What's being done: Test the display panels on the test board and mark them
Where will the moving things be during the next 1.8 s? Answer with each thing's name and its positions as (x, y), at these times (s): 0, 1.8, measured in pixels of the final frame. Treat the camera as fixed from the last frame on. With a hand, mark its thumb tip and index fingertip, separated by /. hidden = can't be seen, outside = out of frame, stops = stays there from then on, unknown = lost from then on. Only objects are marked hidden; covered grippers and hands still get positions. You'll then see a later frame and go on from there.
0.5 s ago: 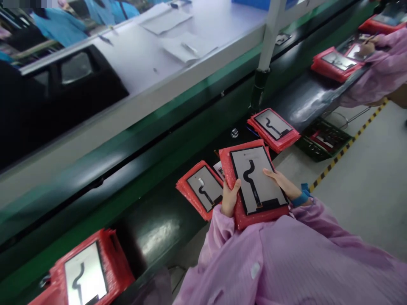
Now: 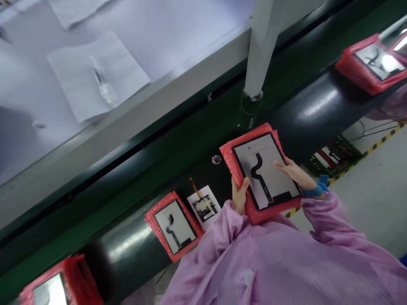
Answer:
stack of display panels in red bubble wrap: (263, 173) (275, 148)
left hand: (247, 178)/(240, 173) (247, 142)/(254, 147)
right hand: (271, 162)/(269, 159) (280, 142)/(280, 145)

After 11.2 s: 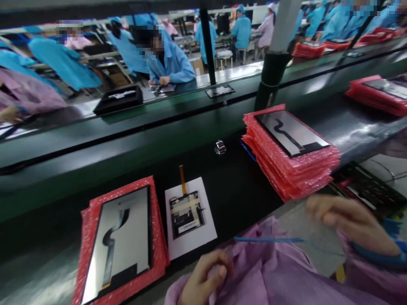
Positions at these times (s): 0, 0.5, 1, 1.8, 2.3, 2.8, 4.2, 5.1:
display panel on a red bubble sleeve: (290, 132) (290, 132) (293, 138) (235, 186) (229, 183) stops
test board with orange flex cable on white paper: (187, 213) (187, 213) (187, 213) (187, 213) (187, 213) (187, 210) (190, 197) (189, 200)
left hand: (227, 265)/(231, 274) (279, 152)/(276, 154) (273, 148)/(267, 150) (228, 210)/(221, 204) (233, 217)/(224, 204) (199, 232)/(178, 220) (178, 167)/(183, 172) (201, 180)/(203, 184)
right hand: (310, 212)/(307, 219) (327, 140)/(325, 143) (334, 149)/(331, 154) (265, 199)/(265, 201) (251, 196)/(252, 190) (223, 169)/(227, 156) (219, 185)/(212, 169) (211, 181)/(215, 186)

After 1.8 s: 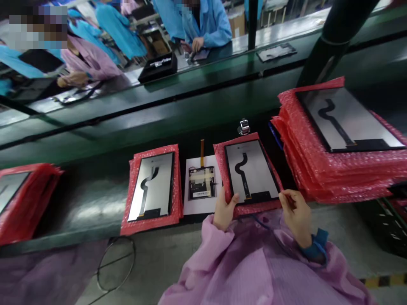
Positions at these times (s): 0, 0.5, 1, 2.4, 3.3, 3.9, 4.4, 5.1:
display panel on a red bubble sleeve: (251, 171) (245, 167) (247, 168) (244, 165) stops
test board with orange flex cable on white paper: (202, 182) (202, 182) (202, 181) (206, 171) stops
left hand: (238, 192)/(233, 184) (242, 199)/(236, 185) (210, 202)/(194, 188) (198, 141)/(203, 147) (218, 158)/(219, 162) (220, 161)/(220, 165) (220, 161)/(220, 166) (224, 161)/(223, 166)
right hand: (280, 193)/(280, 195) (265, 185)/(269, 179) (243, 152)/(250, 139) (235, 166)/(231, 149) (227, 161)/(231, 167) (224, 162)/(227, 167) stops

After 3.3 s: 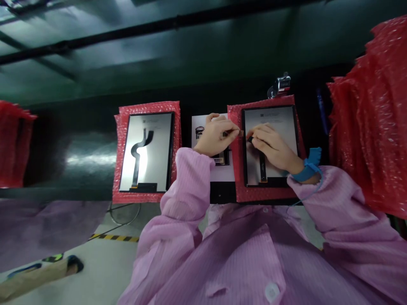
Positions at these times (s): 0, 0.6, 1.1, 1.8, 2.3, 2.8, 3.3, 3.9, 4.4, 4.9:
left hand: (237, 131)/(236, 136) (238, 135)/(237, 142) (238, 135)/(236, 142) (243, 136)/(239, 143) (246, 136)/(240, 139) (225, 161)/(205, 147) (326, 242)/(337, 223) unknown
right hand: (251, 139)/(253, 147) (245, 139)/(245, 145) (245, 139)/(244, 145) (245, 140)/(242, 145) (243, 142)/(241, 144) (262, 136)/(260, 128) (273, 176)/(265, 166) (259, 178)/(256, 165) (259, 179)/(260, 166) (265, 178)/(264, 167)

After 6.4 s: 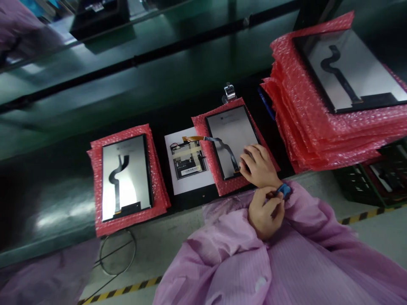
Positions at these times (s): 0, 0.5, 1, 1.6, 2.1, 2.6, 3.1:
blue marker pen: (266, 103) (266, 103) (266, 103) (266, 103) (266, 103) (263, 121) (280, 182)
left hand: (280, 199)/(284, 202) (285, 197)/(286, 194) (205, 171)/(197, 162) (206, 169)/(202, 158) (227, 172)/(224, 159) (228, 175)/(223, 164) (243, 197)/(243, 207)
right hand: (241, 162)/(240, 157) (242, 161)/(241, 157) (261, 166)/(265, 148) (259, 165)/(262, 149) (259, 134)/(262, 119) (259, 137)/(258, 133) (258, 177)/(262, 187)

